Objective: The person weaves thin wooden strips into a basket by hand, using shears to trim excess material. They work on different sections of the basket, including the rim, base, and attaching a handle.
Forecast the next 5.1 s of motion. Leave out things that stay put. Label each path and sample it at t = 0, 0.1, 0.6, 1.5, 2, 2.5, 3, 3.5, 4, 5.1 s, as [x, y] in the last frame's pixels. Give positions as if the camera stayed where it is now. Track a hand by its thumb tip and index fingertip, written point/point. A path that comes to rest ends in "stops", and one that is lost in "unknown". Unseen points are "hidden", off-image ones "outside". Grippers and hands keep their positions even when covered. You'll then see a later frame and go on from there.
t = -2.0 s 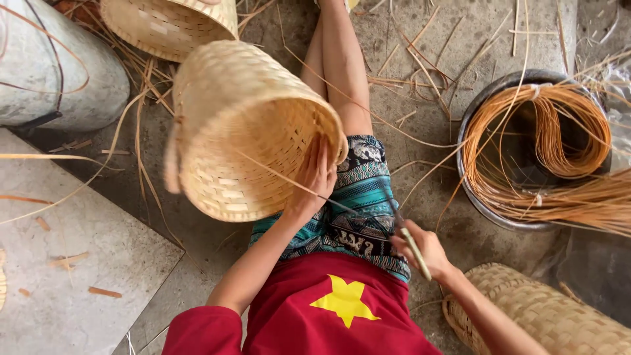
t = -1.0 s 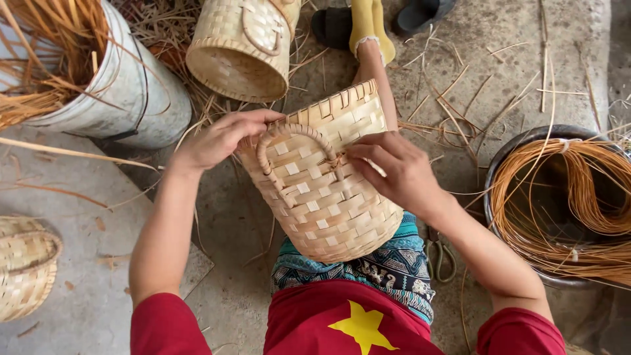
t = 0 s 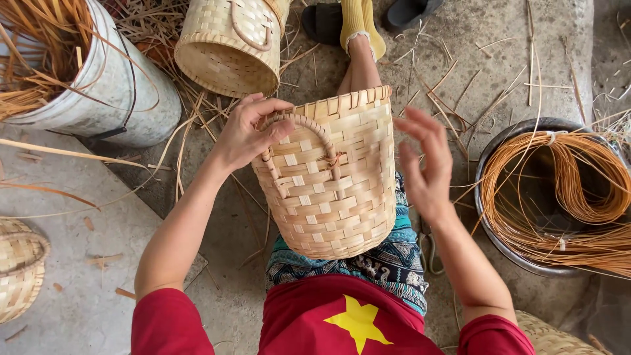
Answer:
woven basket with loop handles: [330, 176] [331, 176] [343, 173] [331, 175] [335, 164] [302, 142] [395, 102] [390, 122] [380, 120] [369, 121]
thin orange binding strip: hidden hidden hidden hidden hidden hidden outside [578, 47] [428, 101] [412, 96]
left hand: [287, 132]/[293, 122] [292, 143]/[294, 124] [207, 127]/[212, 127] [265, 169]/[261, 163] [297, 168]/[308, 155] [258, 200]/[268, 193] [355, 116]/[357, 93] [361, 129]/[369, 120] [388, 116]/[395, 115] [370, 125]/[374, 125]
right hand: [403, 142]/[395, 126] [417, 135]/[407, 118] [423, 162]/[414, 167] [352, 176]/[343, 155] [616, 179]/[620, 173] [537, 242]/[537, 244] [606, 194]/[597, 180] [475, 88]/[462, 82] [443, 97]/[441, 87] [410, 94]/[411, 90]

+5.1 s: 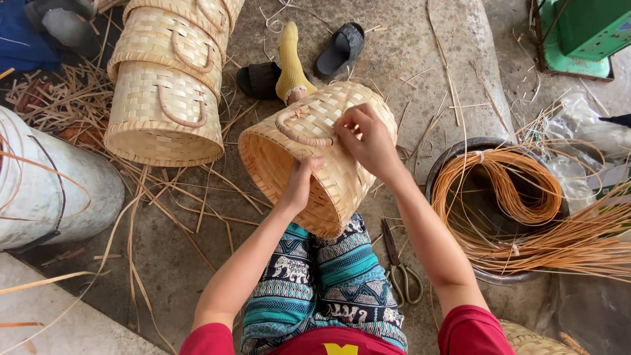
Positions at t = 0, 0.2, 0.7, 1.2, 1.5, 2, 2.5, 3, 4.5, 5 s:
woven basket with loop handles: [315, 156] [311, 157] [294, 146] [300, 152] [321, 166] [341, 180] [332, 182] [335, 184] [306, 152] [279, 168]
thin orange binding strip: [345, 130] [330, 110] [304, 76] [307, 114] [349, 123] [340, 182] [334, 171] [334, 181] [303, 140] [305, 173]
left hand: [316, 160]/[322, 157] [293, 153]/[310, 147] [320, 173]/[323, 160] [303, 175]/[312, 171] [308, 188]/[323, 175] [290, 185]/[310, 176] [287, 188]/[299, 177] [291, 198]/[304, 184] [299, 190]/[304, 177] [287, 115]/[294, 112]
right hand: [342, 129]/[343, 125] [326, 186]/[331, 177] [317, 179]/[322, 164] [319, 263]/[319, 245] [386, 119]/[355, 115] [341, 205]/[342, 198] [332, 191]/[335, 183] [333, 201]/[334, 192] [325, 220]/[325, 212] [319, 200]/[317, 194]

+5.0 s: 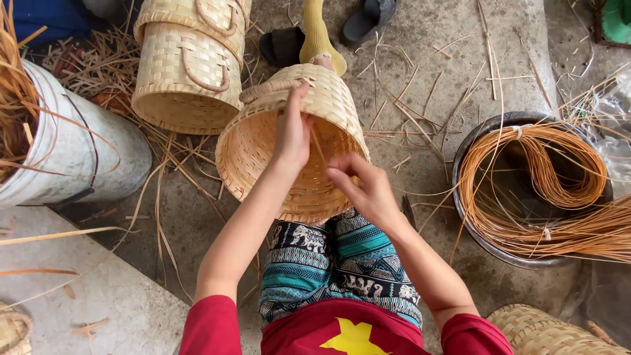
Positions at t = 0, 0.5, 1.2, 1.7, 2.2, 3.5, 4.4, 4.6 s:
woven basket with loop handles: [294, 143] [294, 142] [292, 186] [310, 233] [323, 231] [301, 225] [332, 251] [333, 248]
thin orange binding strip: [319, 148] [303, 135] [320, 146] [342, 161] [355, 136] [310, 312] [341, 300] [340, 295]
left hand: [303, 88]/[311, 86] [289, 104]/[297, 96] [216, 143]/[260, 140] [294, 180]/[315, 199] [289, 192]/[309, 202] [287, 206]/[300, 211] [332, 247]/[339, 261] [332, 245]/[336, 258]
right hand: [332, 176]/[331, 170] [311, 135]/[307, 137] [306, 191]/[305, 167] [392, 101]/[377, 94] [344, 160]/[335, 154] [328, 260]/[314, 241] [323, 183]/[325, 194] [325, 177]/[330, 180]

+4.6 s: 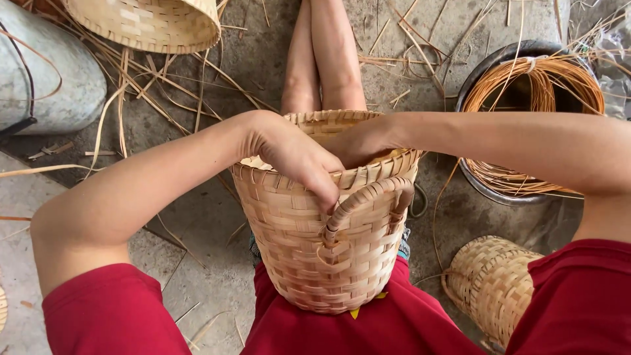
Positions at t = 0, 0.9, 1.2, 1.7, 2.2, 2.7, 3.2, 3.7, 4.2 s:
woven basket with loop handles: [327, 215] [357, 67] [354, 85] [352, 89] [318, 38] [285, 10] [275, 2] outside [302, 20]
thin orange binding strip: [330, 256] [346, 110] [362, 160] [361, 176] [341, 145] [326, 121] [327, 119] [324, 123] [301, 94]
left hand: [327, 213]/[330, 225] [336, 176]/[343, 160] [337, 189]/[347, 168] [338, 192]/[348, 172] [334, 145]/[340, 131] [315, 92]/[303, 85] [310, 85]/[294, 78] [313, 84]/[293, 85] [285, 64]/[285, 52]
right hand: [313, 128]/[318, 131] [361, 116]/[361, 112] [382, 167]/[386, 163] [388, 194]/[383, 185] [357, 125]/[362, 109] [335, 152]/[341, 161] [338, 140]/[339, 151] [331, 141]/[321, 134] [306, 132]/[303, 118]

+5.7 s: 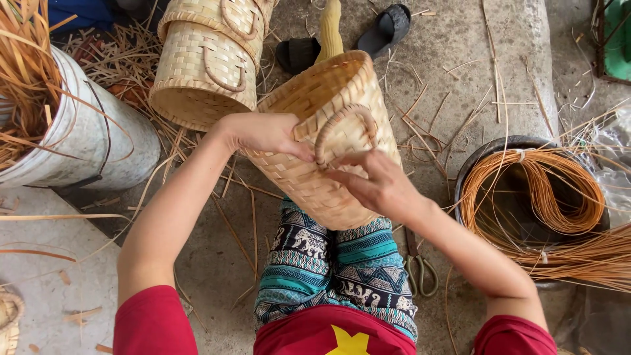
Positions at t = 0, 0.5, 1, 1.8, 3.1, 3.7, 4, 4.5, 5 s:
woven basket with loop handles: [325, 140] [339, 188] [348, 186] [330, 88] [319, 134] [329, 136] stops
thin orange binding strip: [327, 168] [339, 205] [355, 204] [345, 107] [402, 216] [334, 155] [340, 166] [342, 173] [341, 172]
left hand: [313, 161]/[317, 155] [333, 195]/[331, 160] [341, 206]/[363, 132] [319, 179]/[327, 163] [334, 196]/[340, 175] [335, 197]/[341, 176] [339, 196]/[339, 176] stops
right hand: [348, 190]/[329, 177] [338, 157]/[338, 159] [354, 155]/[349, 147] [338, 144]/[355, 152] [411, 204]/[414, 208] [336, 152]/[338, 148] [345, 165]/[347, 165] [350, 171]/[350, 168] [349, 176]/[350, 172]

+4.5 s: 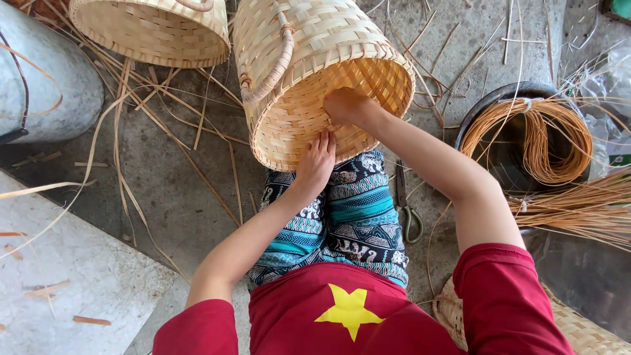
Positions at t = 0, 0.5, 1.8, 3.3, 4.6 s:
woven basket with loop handles: [323, 84] [324, 79] [321, 79] [329, 78] [334, 69]
left hand: [329, 153]/[329, 130] [329, 153]/[331, 131] [332, 160]/[335, 131] [334, 151]/[339, 125] [280, 73]/[278, 12]
right hand: [340, 122]/[340, 118] [338, 128]/[339, 122] [344, 132]/[348, 124] [346, 148]/[353, 140] [400, 213]/[402, 214]

